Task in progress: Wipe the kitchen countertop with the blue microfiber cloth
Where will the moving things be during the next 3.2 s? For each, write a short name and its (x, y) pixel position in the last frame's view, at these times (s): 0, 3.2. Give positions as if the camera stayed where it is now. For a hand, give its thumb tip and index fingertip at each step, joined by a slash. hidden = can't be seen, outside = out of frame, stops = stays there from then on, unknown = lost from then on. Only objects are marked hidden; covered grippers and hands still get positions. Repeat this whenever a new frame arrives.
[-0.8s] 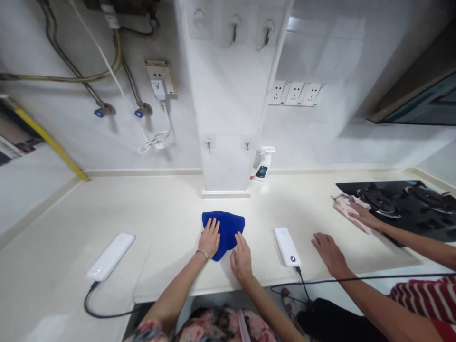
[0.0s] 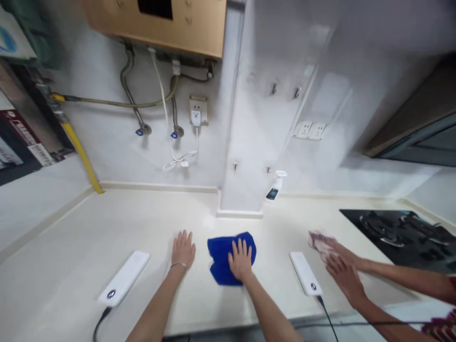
blue microfiber cloth: (231, 257) (206, 242)
right hand: (230, 253)/(233, 241) (202, 253)/(203, 235)

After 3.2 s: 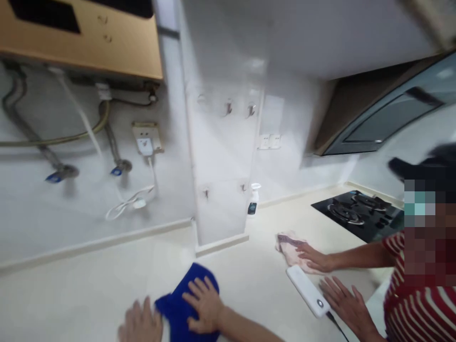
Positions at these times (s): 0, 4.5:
blue microfiber cloth: (188, 306) (229, 291)
right hand: (185, 327)/(182, 295) (222, 292)/(225, 269)

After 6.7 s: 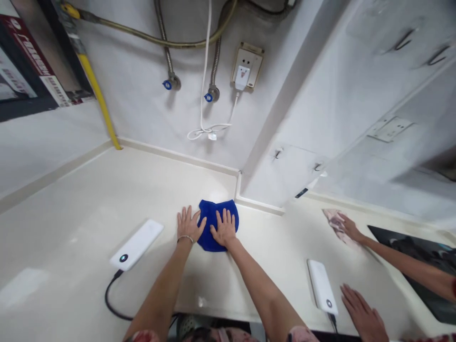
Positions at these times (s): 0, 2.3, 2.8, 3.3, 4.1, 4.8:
blue microfiber cloth: (217, 224) (213, 221) (213, 218) (211, 219) (207, 191) (217, 182)
left hand: (203, 219)/(199, 212) (227, 222)/(222, 211) (227, 222)/(222, 210) (226, 221)/(221, 209) (223, 191)/(219, 182) (232, 183)/(232, 177)

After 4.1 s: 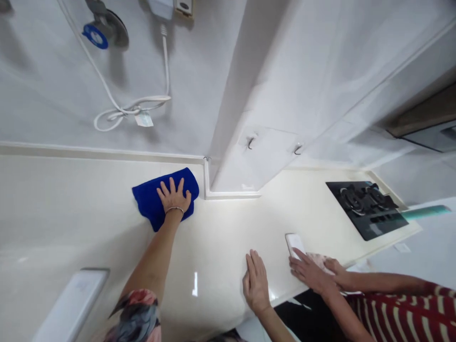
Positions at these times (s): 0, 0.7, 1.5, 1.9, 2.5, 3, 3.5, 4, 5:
blue microfiber cloth: (166, 197) (177, 179) (188, 231) (222, 255) (176, 232) (176, 202) (179, 184) (182, 180) (72, 211)
left hand: (187, 191)/(179, 180) (197, 176)/(196, 167) (209, 227)/(204, 212) (240, 256)/(240, 238) (196, 226)/(193, 212) (195, 196)/(195, 187) (197, 178)/(198, 171) (196, 176)/(196, 169) (106, 193)/(91, 188)

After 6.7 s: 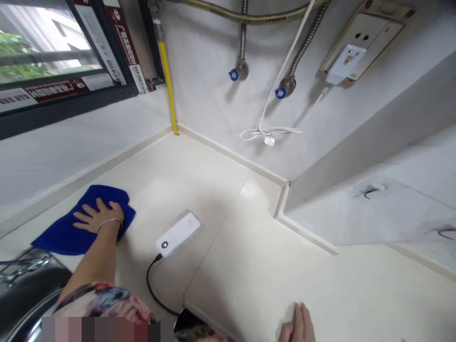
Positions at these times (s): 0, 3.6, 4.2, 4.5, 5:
blue microfiber cloth: (87, 220) (93, 248) (83, 220) (119, 200) (216, 177)
left hand: (109, 200)/(96, 200) (112, 231)/(92, 228) (100, 201)/(79, 204) (143, 187)/(120, 185) (232, 178)/(223, 169)
right hand: (283, 322)/(299, 305) (282, 326)/(290, 304) (291, 325)/(297, 305) (293, 324)/(299, 304) (294, 321)/(301, 301)

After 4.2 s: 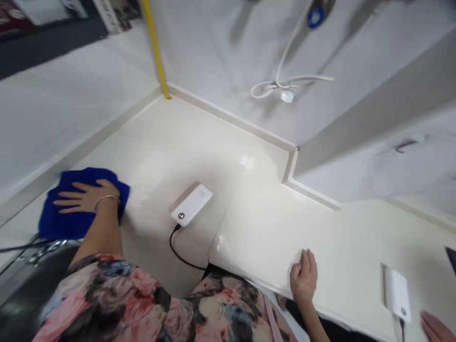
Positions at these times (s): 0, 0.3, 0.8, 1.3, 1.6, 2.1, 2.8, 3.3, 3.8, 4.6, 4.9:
blue microfiber cloth: (83, 203) (117, 179) (218, 147) (249, 190) (270, 248) (263, 229) (316, 223) (319, 278) (273, 233) (294, 230) (304, 248)
left hand: (96, 182)/(72, 187) (141, 164)/(113, 163) (236, 148)/(225, 138) (265, 198)/(262, 182) (287, 264)/(291, 242) (277, 238)/(280, 224) (333, 240)/(334, 224) (333, 308)/(343, 296) (285, 243)/(291, 230) (310, 244)/(312, 225) (316, 233)/(317, 233)
right hand: (299, 265)/(304, 251) (301, 264)/(306, 250) (302, 262)/(308, 248) (299, 261)/(306, 247) (302, 265)/(305, 249) (324, 315)/(318, 302) outside/(330, 339) (351, 339)/(352, 321) (313, 295)/(313, 279) (319, 303)/(319, 288) (319, 267)/(331, 255)

